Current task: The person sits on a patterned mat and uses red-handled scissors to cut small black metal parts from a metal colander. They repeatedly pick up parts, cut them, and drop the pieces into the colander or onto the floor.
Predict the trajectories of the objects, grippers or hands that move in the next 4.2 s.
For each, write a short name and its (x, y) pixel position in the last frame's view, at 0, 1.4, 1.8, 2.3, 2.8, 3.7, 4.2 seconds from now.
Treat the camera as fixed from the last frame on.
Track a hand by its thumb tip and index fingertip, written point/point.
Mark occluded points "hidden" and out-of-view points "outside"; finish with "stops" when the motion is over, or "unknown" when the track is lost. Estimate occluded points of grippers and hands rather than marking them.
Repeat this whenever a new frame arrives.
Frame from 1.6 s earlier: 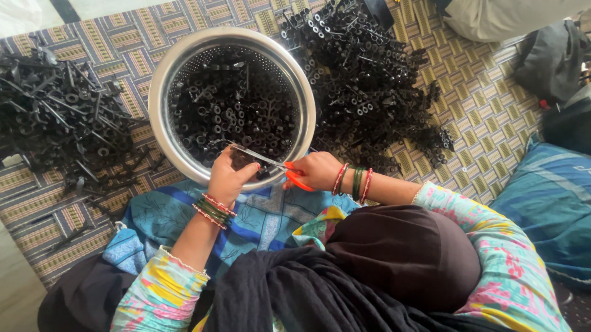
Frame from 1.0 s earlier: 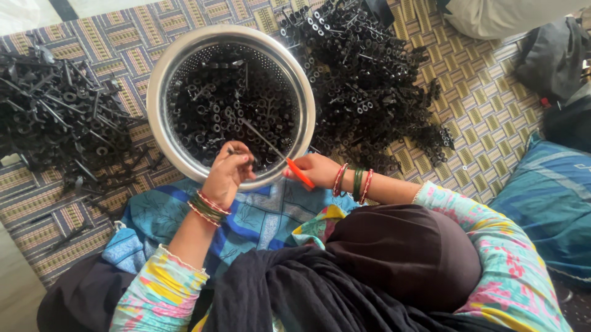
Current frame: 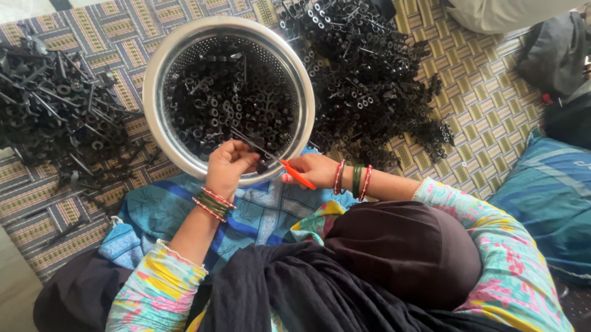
red-handled scissors: (281, 162) (288, 152) (289, 154) (281, 159) (282, 161) (285, 153) (281, 162)
black sprig of ring parts: hidden (205, 125) (227, 126) (243, 153) (246, 156) (236, 132) (244, 148)
left hand: (262, 145)/(258, 138) (220, 133)/(226, 115) (235, 129)/(233, 120) (257, 146)/(253, 135) (266, 154)/(259, 141) (247, 135)/(241, 127) (257, 142)/(249, 139)
right hand: (280, 181)/(291, 179) (286, 167)/(292, 176) (289, 176)/(295, 162) (284, 178)/(287, 158) (286, 177)/(289, 164) (284, 169)/(292, 173) (285, 184)/(296, 175)

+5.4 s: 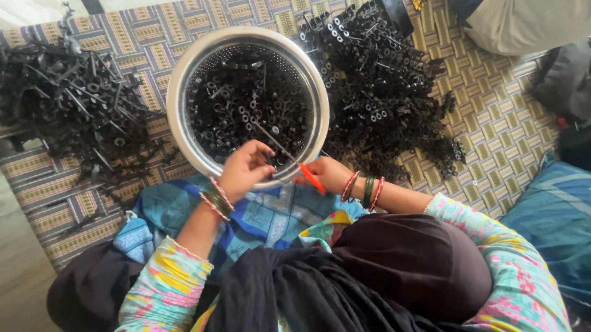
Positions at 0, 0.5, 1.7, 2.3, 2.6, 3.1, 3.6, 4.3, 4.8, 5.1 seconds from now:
black sprig of ring parts: hidden (246, 118) (253, 142) (253, 150) (262, 156) (265, 157) (254, 136) (261, 150) (271, 155) (275, 157)
left hand: (277, 160)/(275, 143) (258, 108)/(241, 95) (269, 134)/(264, 126) (272, 146)/(263, 137) (280, 153)/(272, 141) (280, 159)/(281, 150) (265, 134)/(262, 128) (275, 146)/(268, 142) (282, 152)/(279, 141) (286, 160)/(282, 143)
right hand: (295, 181)/(303, 186) (296, 166)/(307, 179) (300, 184)/(305, 165) (294, 182)/(300, 167) (294, 183)/(301, 170) (294, 182)/(306, 174) (296, 178)/(301, 179) (296, 188)/(306, 178) (296, 184)/(308, 181) (296, 179)/(302, 184)

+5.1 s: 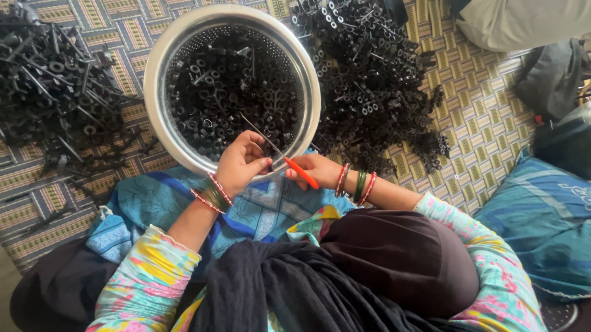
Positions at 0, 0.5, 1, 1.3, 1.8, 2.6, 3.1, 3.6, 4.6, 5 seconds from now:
red-handled scissors: (284, 158) (291, 150) (293, 150) (292, 153) (288, 152) (278, 162) (282, 156) (280, 157) (279, 164) (279, 163)
black sprig of ring parts: hidden hidden hidden (216, 111) (230, 138) (232, 144) (228, 137) (239, 148) (247, 154) (247, 155)
left hand: (274, 155)/(271, 137) (174, 74)/(194, 72) (253, 101)/(227, 81) (228, 106)/(217, 95) (239, 131)/(239, 122) (253, 140)/(245, 127) (251, 139)/(244, 125) (259, 145)/(255, 129) (265, 158)/(267, 152) (263, 160)/(267, 158)
right hand: (284, 174)/(290, 178) (285, 163)/(295, 178) (284, 163)/(292, 177) (283, 165)/(287, 177) (279, 169)/(292, 172) (274, 184)/(285, 170) (275, 175)/(288, 165) (275, 176)/(286, 162) (277, 178)/(287, 173) (274, 184)/(282, 174)

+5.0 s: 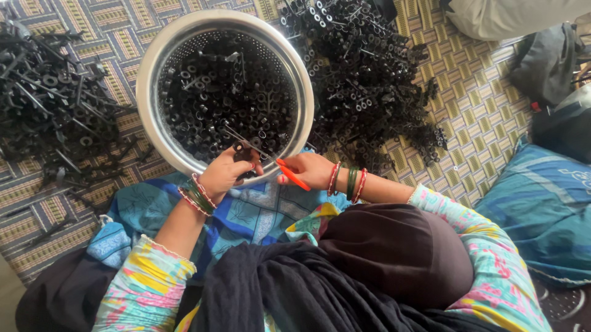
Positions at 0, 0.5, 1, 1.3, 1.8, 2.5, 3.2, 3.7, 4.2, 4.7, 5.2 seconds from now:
red-handled scissors: (276, 161) (280, 151) (277, 161) (277, 161) (278, 160) (286, 155) (307, 149) (320, 147) (327, 151) (338, 149) (337, 149)
black sprig of ring parts: (244, 154) (234, 133) (242, 147) (242, 146) (254, 151) hidden hidden hidden hidden hidden hidden
left hand: (259, 159)/(264, 156) (244, 134)/(245, 128) (258, 140)/(251, 136) (256, 141)/(251, 132) (268, 154)/(262, 135) (164, 75)/(167, 66) (284, 117)/(280, 84) (302, 97)/(291, 51) (307, 129)/(311, 88) (285, 91)/(272, 68) (293, 102)/(287, 74)
right hand: (272, 182)/(280, 172) (275, 168)/(285, 171) (276, 184)/(280, 166) (273, 180)/(284, 176) (275, 175)/(280, 178) (280, 172)/(289, 181) (295, 162)/(309, 176) (308, 159)/(316, 172) (315, 161)/(322, 174) (323, 157)/(328, 169) (325, 158)/(328, 169)

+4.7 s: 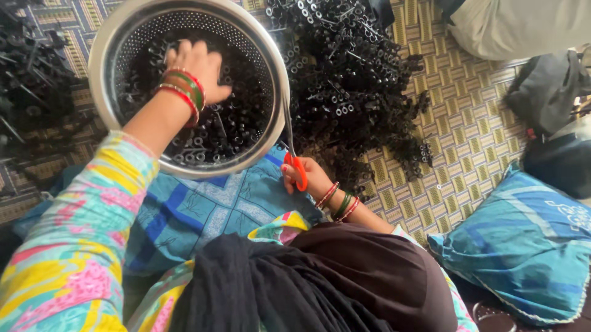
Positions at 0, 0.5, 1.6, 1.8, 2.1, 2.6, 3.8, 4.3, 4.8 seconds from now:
red-handled scissors: (292, 153) (292, 153) (231, 155) (219, 157) (218, 156) (217, 157) (223, 158) (224, 155) (230, 152)
black sprig of ring parts: hidden hidden (169, 140) (161, 139) (170, 144) (182, 153) (175, 143) (188, 143) (182, 139)
left hand: (236, 84)/(222, 58) (243, 97)/(238, 66) (201, 131)/(195, 119) (194, 134)/(186, 117) (200, 140)/(192, 124) (208, 151)/(203, 133) (195, 130)/(186, 124) (204, 139)/(200, 125) (191, 133)/(191, 124)
right hand: (274, 160)/(280, 174) (277, 162)/(281, 173) (229, 171)/(237, 155) (216, 169)/(223, 160) (209, 170)/(221, 161) (203, 174)/(219, 159) (211, 182)/(222, 156) (211, 180)/(226, 164) (216, 168)/(229, 173)

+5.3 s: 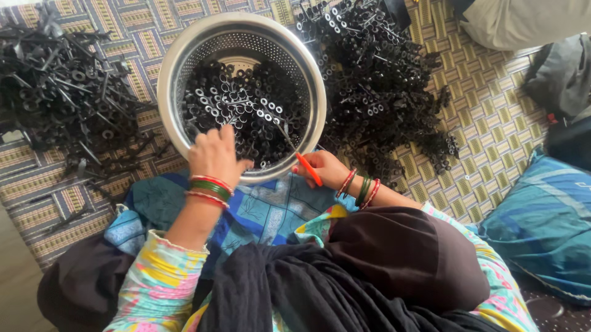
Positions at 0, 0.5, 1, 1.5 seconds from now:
black sprig of ring parts: hidden (243, 121) (253, 146) (248, 131)
left hand: (250, 161)/(228, 132) (247, 129)/(247, 102) (247, 126)/(273, 124) (253, 131)/(253, 120)
right hand: (287, 168)/(294, 177) (287, 166)/(289, 169) (288, 164)/(289, 165) (293, 166)/(295, 163)

